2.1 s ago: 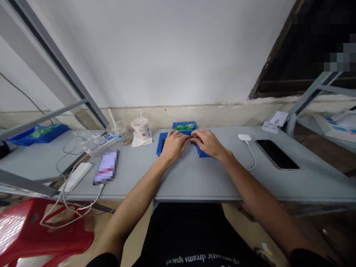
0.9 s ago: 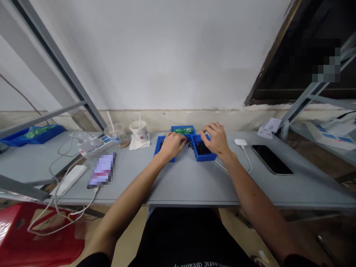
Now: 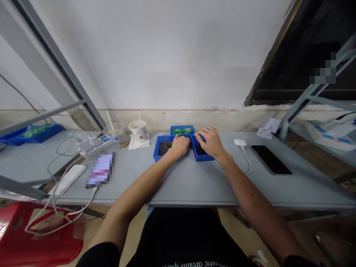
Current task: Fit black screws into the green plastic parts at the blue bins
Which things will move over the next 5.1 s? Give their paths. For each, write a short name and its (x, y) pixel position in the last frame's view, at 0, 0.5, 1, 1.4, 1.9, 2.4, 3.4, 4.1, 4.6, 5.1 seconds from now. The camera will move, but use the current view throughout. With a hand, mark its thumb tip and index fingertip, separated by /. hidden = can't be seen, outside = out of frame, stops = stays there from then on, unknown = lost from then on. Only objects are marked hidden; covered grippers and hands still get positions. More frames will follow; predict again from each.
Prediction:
right hand: (196, 134)/(196, 139) (190, 143)/(189, 143) (188, 144)/(186, 144) (188, 143)/(186, 144) (188, 142)/(188, 144) (200, 130)/(204, 138) (190, 141)/(190, 143) (190, 138)/(190, 142) (201, 129)/(201, 132) (196, 135)/(195, 137)

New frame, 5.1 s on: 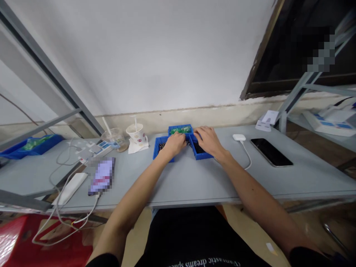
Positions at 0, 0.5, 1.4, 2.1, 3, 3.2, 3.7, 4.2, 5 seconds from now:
small black screw: hidden hidden hidden hidden (188, 153) (188, 153) (191, 153) (191, 153) (185, 138)
left hand: (185, 142)/(184, 142) (186, 141)/(186, 141) (186, 139)/(186, 138) (185, 140)/(185, 141) (185, 141)/(185, 141) (185, 141)/(185, 142) (191, 154)/(190, 153) (190, 155)/(190, 156) (183, 141)/(186, 139)
right hand: (194, 133)/(193, 135) (188, 141)/(186, 142) (189, 135)/(190, 140) (193, 131)/(191, 128) (188, 140)/(187, 141) (188, 140)/(187, 142) (197, 129)/(200, 135) (194, 130)/(196, 137) (188, 140)/(186, 141)

